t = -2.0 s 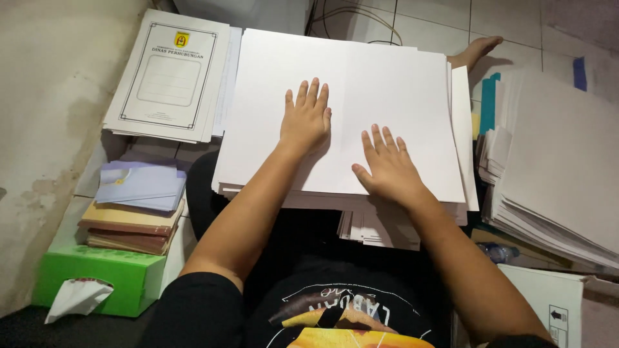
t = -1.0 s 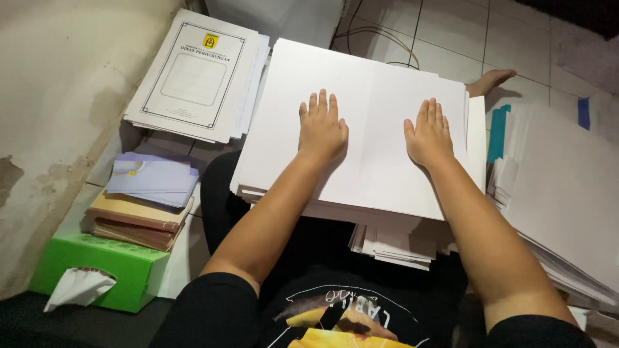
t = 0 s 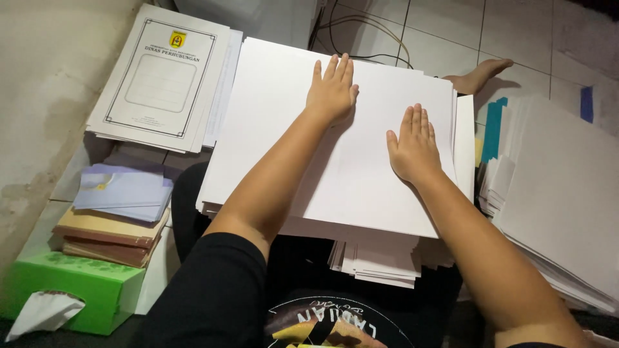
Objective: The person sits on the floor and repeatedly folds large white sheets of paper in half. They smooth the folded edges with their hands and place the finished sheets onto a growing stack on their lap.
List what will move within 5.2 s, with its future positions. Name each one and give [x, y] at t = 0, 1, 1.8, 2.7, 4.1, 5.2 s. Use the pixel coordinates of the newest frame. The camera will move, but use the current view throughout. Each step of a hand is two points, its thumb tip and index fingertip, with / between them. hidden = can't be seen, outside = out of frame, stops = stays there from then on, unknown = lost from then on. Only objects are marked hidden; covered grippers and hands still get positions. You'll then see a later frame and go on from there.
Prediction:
white printed folder with yellow emblem: [161, 77] [161, 77] [161, 77] [161, 77] [156, 79] [401, 121]
left hand: [356, 84]/[350, 60] [302, 129]/[310, 102] [344, 191]/[351, 163] [349, 133]/[345, 107] [181, 135]/[175, 139] [371, 201]/[366, 173]
right hand: [391, 131]/[412, 107] [328, 92]/[342, 70] [409, 121]/[427, 104] [406, 121]/[425, 103] [226, 138]/[234, 105] [422, 163]/[428, 136]

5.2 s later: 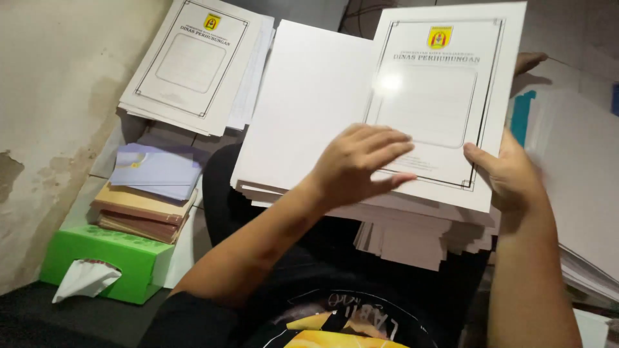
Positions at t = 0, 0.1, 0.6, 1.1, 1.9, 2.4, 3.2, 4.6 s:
white printed folder with yellow emblem: [440, 104] [442, 133] [440, 134] [434, 134] [440, 124] [391, 117] [371, 122] [369, 124]
left hand: [414, 178]/[410, 150] [390, 131]/[390, 118] [376, 155]/[381, 113] [375, 154]/[379, 118] [379, 152]/[379, 115] [350, 97]/[361, 76] [354, 113]/[349, 89] [338, 106]/[335, 81]
right hand: [462, 145]/[467, 120] [472, 169]/[481, 144] [474, 172]/[496, 142] [480, 171]/[499, 148] [524, 137]/[468, 123] [397, 155]/[374, 136] [351, 164]/[359, 138] [375, 91]/[389, 65]

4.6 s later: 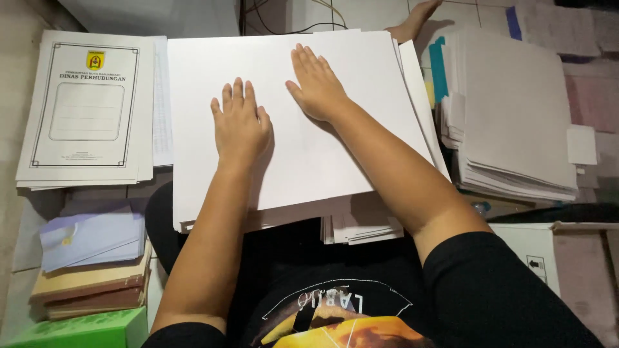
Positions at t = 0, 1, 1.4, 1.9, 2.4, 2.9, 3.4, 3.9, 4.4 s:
left hand: [259, 109]/[247, 84] [297, 63]/[284, 40] [280, 124]/[278, 97] [272, 125]/[264, 96] [283, 133]/[283, 107] [305, 136]/[303, 108] [295, 70]/[287, 47] [276, 103]/[278, 79] [269, 104]/[271, 84]
right hand: [290, 82]/[296, 52] [361, 102]/[376, 73] [327, 146]/[337, 105] [273, 69]/[279, 40] [371, 79]/[393, 59] [371, 80]/[394, 60] [371, 80]/[393, 59] [311, 155]/[316, 121] [278, 58]/[283, 31]

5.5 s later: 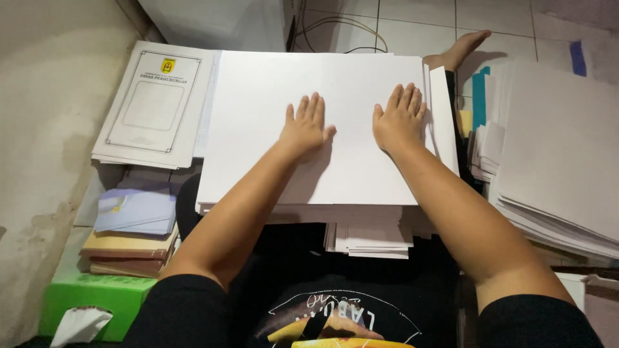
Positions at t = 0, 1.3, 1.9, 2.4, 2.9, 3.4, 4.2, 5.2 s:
white printed folder with yellow emblem: [155, 102] [155, 102] [155, 102] [155, 102] [155, 102] [155, 102] [152, 117] [145, 109]
left hand: [331, 126]/[320, 102] [315, 174]/[313, 145] [319, 172]/[315, 144] [338, 78]/[332, 57] [324, 144]/[326, 117] [198, 139]/[175, 129] [172, 150]/[175, 153] [146, 145]/[152, 137]
right hand: [379, 106]/[400, 90] [313, 118]/[318, 92] [366, 97]/[379, 73] [371, 104]/[384, 80] [357, 105]/[370, 80] [236, 140]/[234, 108] stops

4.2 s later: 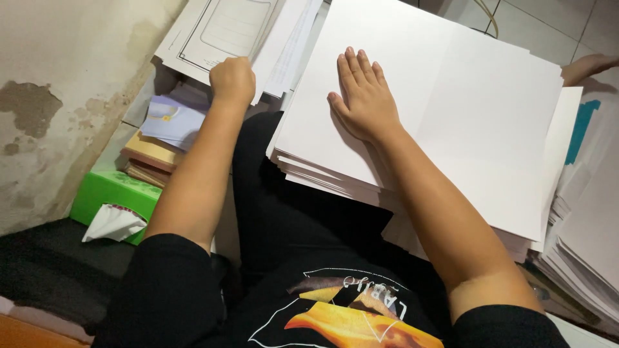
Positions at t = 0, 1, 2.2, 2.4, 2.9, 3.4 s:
white printed folder with yellow emblem: [232, 29] [232, 17] [499, 132] [500, 129] [508, 121] [435, 110]
left hand: [242, 74]/[244, 78] [222, 60]/[230, 53] [435, 151]/[442, 101] [433, 157]/[440, 100] [429, 148]/[437, 100] [391, 71]/[400, 45]
right hand: [331, 93]/[341, 55] [334, 93]/[344, 55] [532, 181]/[558, 160] [532, 182]/[567, 163] [588, 146]/[562, 127] [404, 136]/[416, 115]

